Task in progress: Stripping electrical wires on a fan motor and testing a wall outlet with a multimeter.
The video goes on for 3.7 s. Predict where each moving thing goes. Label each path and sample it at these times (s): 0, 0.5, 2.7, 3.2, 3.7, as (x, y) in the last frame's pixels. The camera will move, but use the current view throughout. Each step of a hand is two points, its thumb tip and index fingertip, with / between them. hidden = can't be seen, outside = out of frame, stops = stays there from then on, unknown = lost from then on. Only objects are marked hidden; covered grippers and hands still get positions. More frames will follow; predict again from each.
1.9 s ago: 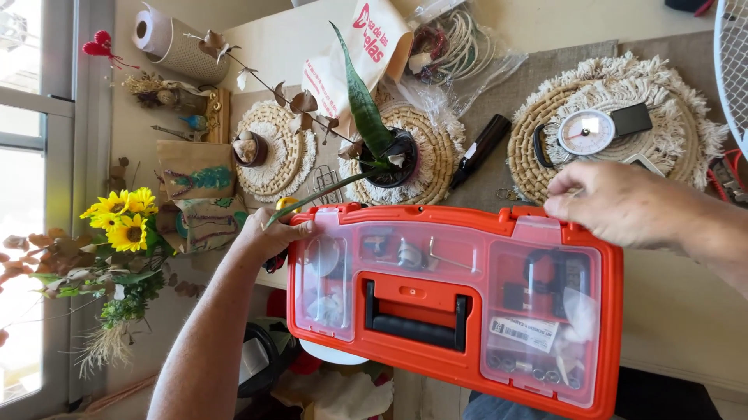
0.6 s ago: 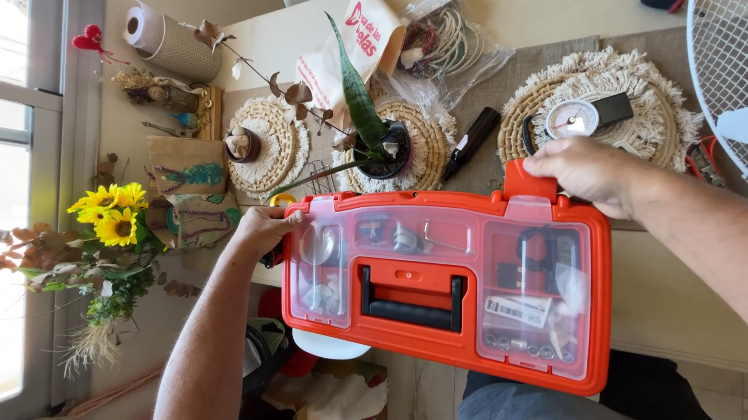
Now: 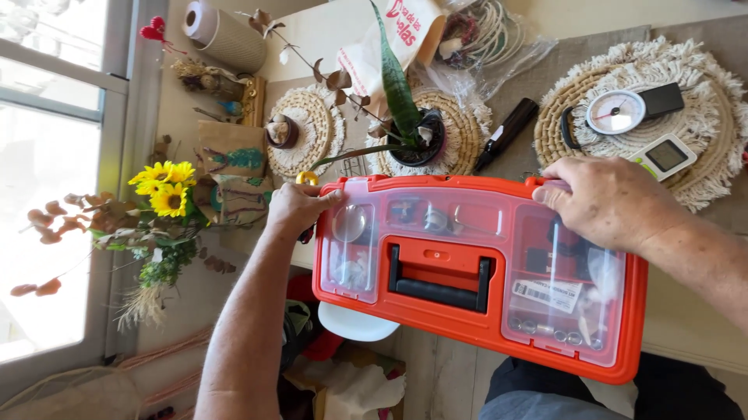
yellow and black clamp multimeter: (306, 210) (251, 266) outside outside hidden
left hand: (345, 192)/(328, 198) (216, 268)/(256, 232) outside outside unknown
right hand: (534, 192)/(552, 183) (531, 238)/(542, 193) unknown

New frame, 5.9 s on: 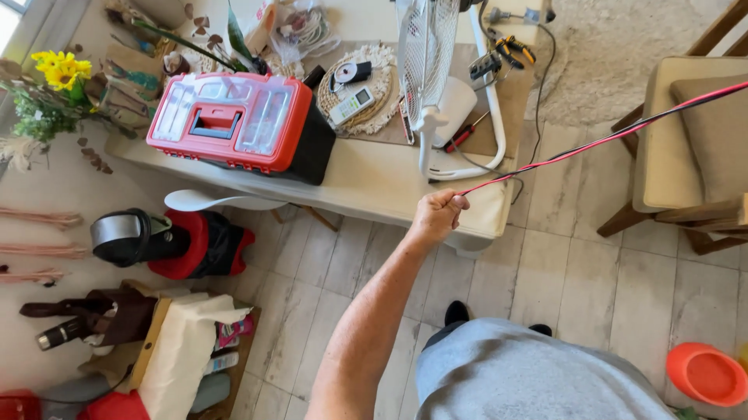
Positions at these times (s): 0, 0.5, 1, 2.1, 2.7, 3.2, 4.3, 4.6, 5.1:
red test probe with lead: hidden (459, 271) (529, 285) (702, 315) outside (692, 243) (697, 208) (682, 214) (704, 255)
black test probe with lead: hidden (453, 270) (517, 288) (640, 342) (735, 238) (660, 221) (674, 200) (659, 206) (663, 232)
left hand: (461, 197)/(467, 207) (473, 234)/(476, 219) (513, 282)/(558, 229) (715, 319)/(688, 322) outside outside outside (743, 277)/outside outside

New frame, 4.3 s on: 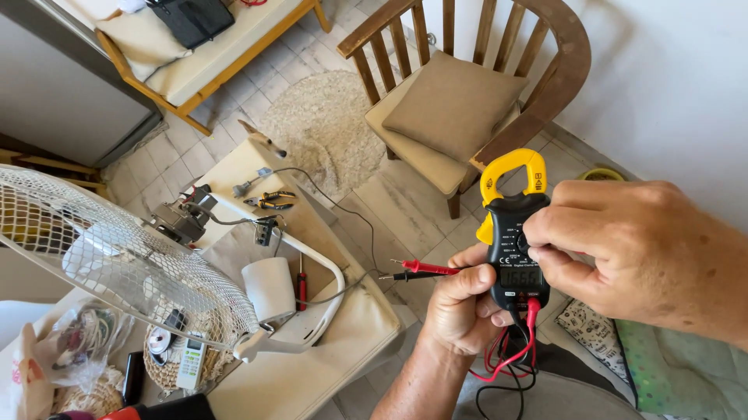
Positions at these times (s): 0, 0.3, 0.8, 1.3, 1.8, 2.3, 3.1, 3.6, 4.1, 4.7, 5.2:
yellow and black clamp multimeter: (515, 239) (519, 240) (538, 238) (563, 247) (635, 253) (728, 95) outside outside outside outside outside
red test probe with lead: (430, 268) (430, 273) (467, 283) (463, 289) (730, 287) outside outside outside outside outside outside
black test probe with lead: (415, 275) (416, 281) (436, 292) (443, 292) (691, 282) outside outside outside outside outside hidden
left hand: (489, 274)/(507, 262) (493, 280)/(494, 269) (537, 275)/(538, 263) (540, 280)/(526, 246) (581, 346)/(577, 301) outside/(716, 64) outside outside outside outside outside
right hand: (541, 238)/(554, 251) (547, 236)/(557, 251) (539, 272)/(541, 245) (475, 293)/(493, 305) (683, 297)/(634, 314) outside outside outside outside outside outside

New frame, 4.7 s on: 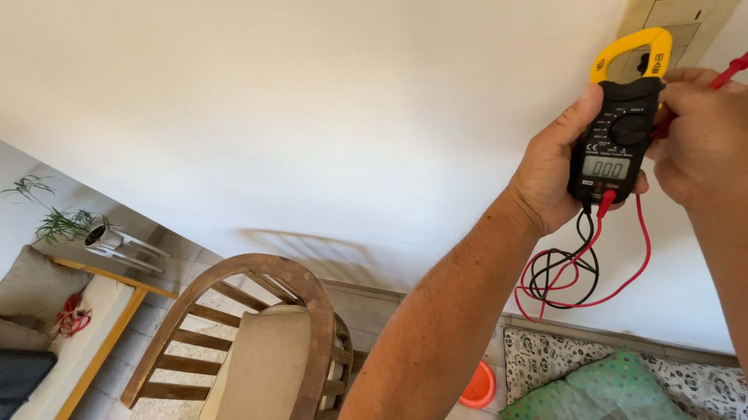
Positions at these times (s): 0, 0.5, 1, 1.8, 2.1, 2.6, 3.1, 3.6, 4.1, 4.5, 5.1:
yellow and black clamp multimeter: (617, 128) (609, 126) (606, 127) (610, 129) (616, 127) (615, 128) (609, 125) (614, 110) (624, 91) (600, 102) (614, 114)
red test probe with lead: (725, 76) (704, 80) (685, 84) (686, 100) (692, 101) (690, 101) (682, 84) (691, 80) (692, 97) (677, 85) (679, 85)
black test probe with lead: (645, 64) hidden hidden (643, 64) (645, 63) (645, 63) (643, 60) (653, 74) (665, 90) hidden hidden
left hand: (596, 89)/(650, 103) (587, 87)/(657, 110) (572, 82)/(646, 103) (529, 82)/(651, 116) (533, 81)/(641, 135) (535, 82)/(642, 134) (534, 77)/(648, 112) (532, 59)/(646, 105) (533, 39)/(653, 96) (519, 50)/(629, 111) (545, 60)/(651, 99)
right hand: (658, 97)/(660, 78) outside (705, 107)/(694, 112) (674, 83)/(673, 98) (677, 70)/(671, 97) (678, 71)/(666, 96) (676, 81)/(676, 101) (683, 63)/(681, 95) (667, 80)/(674, 95) (677, 81)/(670, 99) (676, 88)/(680, 103)

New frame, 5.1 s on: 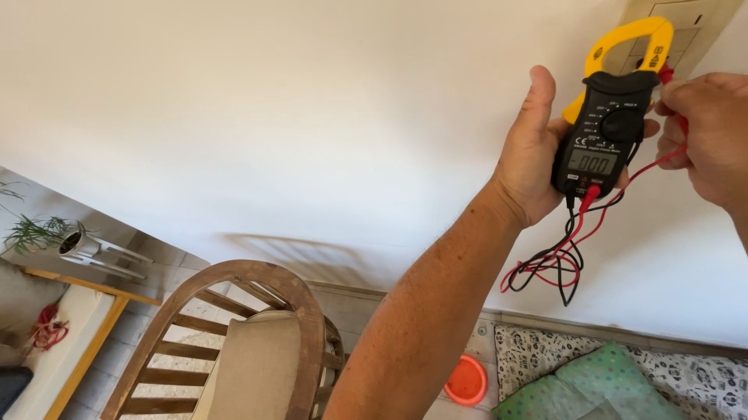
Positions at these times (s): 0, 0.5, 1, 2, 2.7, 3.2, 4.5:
yellow and black clamp multimeter: (608, 123) (602, 116) (614, 109) (617, 120) (609, 151) (494, 305) outside
red test probe with lead: (671, 91) (671, 89) (673, 99) (672, 109) (692, 122) (572, 347) outside
black test probe with lead: hidden hidden hidden (642, 67) (554, 171) (492, 244) outside
left hand: (536, 66)/(645, 108) (539, 56)/(646, 100) (556, 48)/(652, 101) (557, 62)/(649, 111) (544, 99)/(639, 140) (402, 277)/(524, 270) outside
right hand: (668, 94)/(673, 110) (671, 88)/(676, 110) (665, 90)/(668, 112) (668, 91)/(659, 110) (688, 126)/(681, 131) (519, 317)/(514, 308) outside

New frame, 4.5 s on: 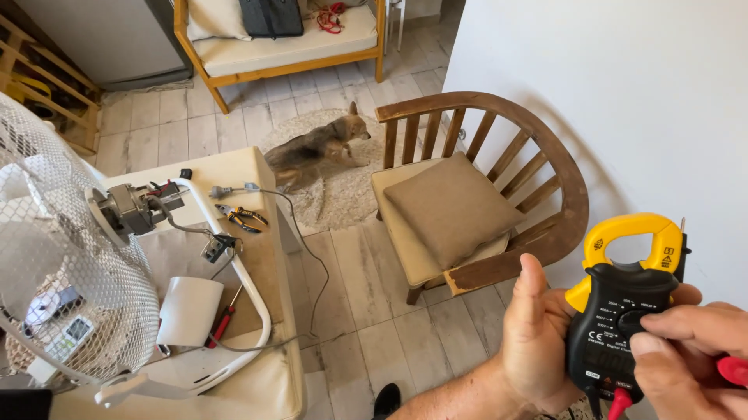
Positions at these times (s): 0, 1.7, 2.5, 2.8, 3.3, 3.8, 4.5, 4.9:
yellow and black clamp multimeter: (622, 317) outside outside outside outside outside outside outside
red test probe with lead: (733, 370) hidden outside outside outside outside outside outside
black test probe with lead: (681, 257) outside outside outside outside outside outside outside
left hand: (525, 259)/(643, 307) outside outside outside outside outside outside outside

